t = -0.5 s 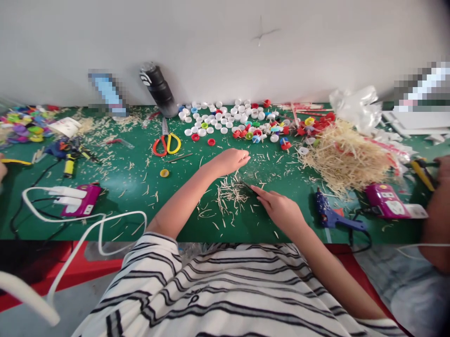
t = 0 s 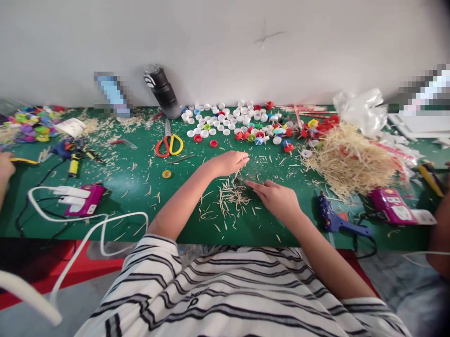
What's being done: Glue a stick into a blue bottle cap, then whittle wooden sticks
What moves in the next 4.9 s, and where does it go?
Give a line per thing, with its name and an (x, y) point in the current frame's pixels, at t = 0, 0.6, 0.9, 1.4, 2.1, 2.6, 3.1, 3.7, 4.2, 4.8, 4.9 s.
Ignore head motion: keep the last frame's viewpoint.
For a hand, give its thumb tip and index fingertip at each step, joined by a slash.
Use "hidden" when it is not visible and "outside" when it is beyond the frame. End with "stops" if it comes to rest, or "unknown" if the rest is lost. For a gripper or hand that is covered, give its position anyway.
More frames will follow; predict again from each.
red and black utility knife: (257, 191) (255, 192) (255, 192) (252, 189) (260, 196) (269, 196) (270, 197) (264, 187) (264, 187) (260, 181) (260, 181)
left hand: (250, 160)/(240, 166) (244, 155)/(236, 163) (245, 154)/(234, 162) (251, 159)/(240, 170) (251, 159)/(239, 168) (250, 159)/(248, 158) (251, 162)/(251, 165) (250, 161)/(246, 165) (244, 162)/(238, 170) stops
right hand: (257, 189)/(248, 181) (254, 191)/(246, 183) (254, 190)/(245, 182) (252, 188)/(243, 180) (261, 197)/(253, 187) (268, 197)/(261, 186) (268, 198)/(260, 189) (260, 186)/(255, 178) (266, 188)/(262, 182) (261, 182)/(256, 175) (259, 181)/(255, 174)

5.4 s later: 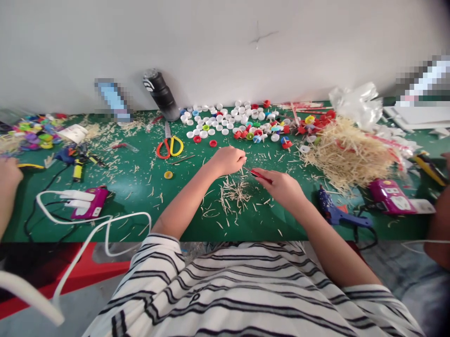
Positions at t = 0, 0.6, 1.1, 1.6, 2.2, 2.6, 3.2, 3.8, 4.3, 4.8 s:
red and black utility knife: (261, 177) (259, 174) (259, 174) (259, 178) (259, 177) (261, 181) (258, 179) (256, 181) (288, 185) (282, 185)
left hand: (244, 158)/(237, 167) (246, 159)/(238, 168) (245, 159)/(238, 168) (245, 159)/(236, 167) (246, 159)/(237, 168) (244, 159)/(236, 166) (247, 160)/(240, 168) (251, 162)/(244, 168) (245, 157)/(236, 165) (241, 154)/(244, 145)
right hand: (257, 178)/(253, 171) (257, 175)/(253, 169) (257, 176)/(253, 170) (258, 180)/(253, 173) (256, 179)/(251, 173) (259, 183)/(255, 176) (256, 180)/(252, 174) (255, 183)/(251, 177) (278, 193)/(283, 174) unknown

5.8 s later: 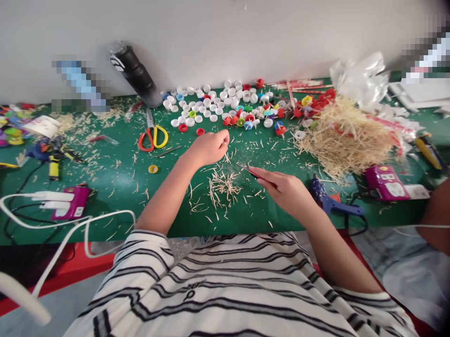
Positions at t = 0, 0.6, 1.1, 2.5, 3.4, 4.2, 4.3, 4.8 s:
red and black utility knife: (260, 177) (240, 163) (245, 169) (246, 170) (249, 175) (245, 169) (245, 168) (248, 174)
thin wooden stick: (227, 155) (227, 156) (228, 156) (237, 162) (231, 160) stops
left hand: (222, 145)/(225, 148) (225, 142)/(229, 147) (225, 141)/(230, 147) (234, 153)/(236, 153) (229, 146)/(233, 151) (230, 150)/(233, 152) (230, 149)/(233, 152) (229, 146)/(232, 151)
right hand: (260, 180)/(249, 168) (241, 165)/(232, 155) (244, 169)/(236, 160) (247, 172)/(240, 160) (250, 179)/(242, 167) (245, 171)/(236, 158) (245, 171)/(237, 159) (248, 174)/(239, 162)

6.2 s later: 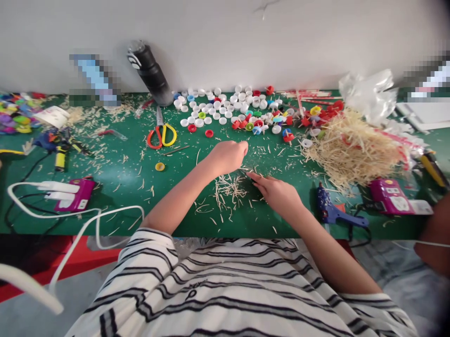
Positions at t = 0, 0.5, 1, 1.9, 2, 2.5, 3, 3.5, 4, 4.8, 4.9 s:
red and black utility knife: (257, 183) (255, 174) (255, 175) (253, 174) (253, 177) (252, 176) (254, 180) (253, 171) stops
right hand: (258, 184)/(249, 173) (256, 176)/(248, 165) (255, 177)/(247, 164) (253, 178)/(246, 166) (254, 181)/(246, 168) (251, 177)/(244, 166) (254, 184)/(247, 172) (253, 173)/(245, 161) (255, 176)/(247, 164) (254, 172)/(245, 162) (253, 171)/(245, 161)

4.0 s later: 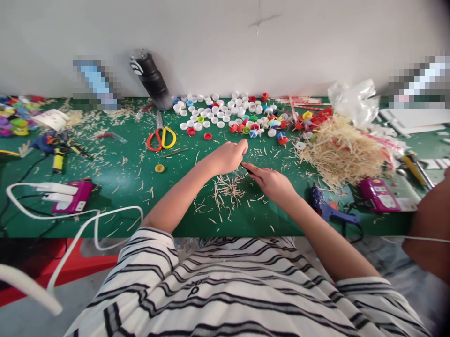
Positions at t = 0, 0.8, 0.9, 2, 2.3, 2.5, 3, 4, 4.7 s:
red and black utility knife: (252, 172) (251, 173) (250, 172) (255, 177) (256, 181) (257, 181) (250, 178) (251, 170) (253, 174)

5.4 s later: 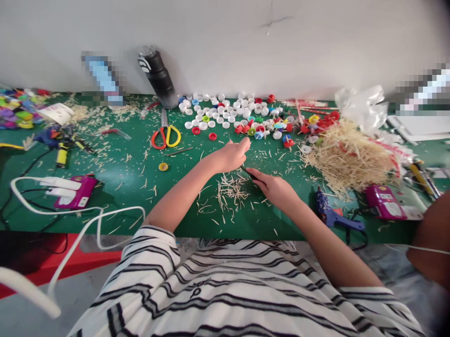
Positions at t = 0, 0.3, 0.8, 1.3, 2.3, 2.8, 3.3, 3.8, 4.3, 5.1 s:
red and black utility knife: (256, 178) (258, 184) (255, 172) (256, 175) (257, 173) (260, 175) (257, 175) (257, 176) (260, 182) (270, 175)
right hand: (256, 182)/(248, 170) (260, 187)/(252, 176) (255, 172)/(246, 162) (256, 176)/(244, 169) (258, 175)/(249, 165) (260, 177)/(250, 168) (258, 177)/(248, 167) (258, 178)/(248, 168) (261, 184)/(251, 175) (268, 186)/(265, 164)

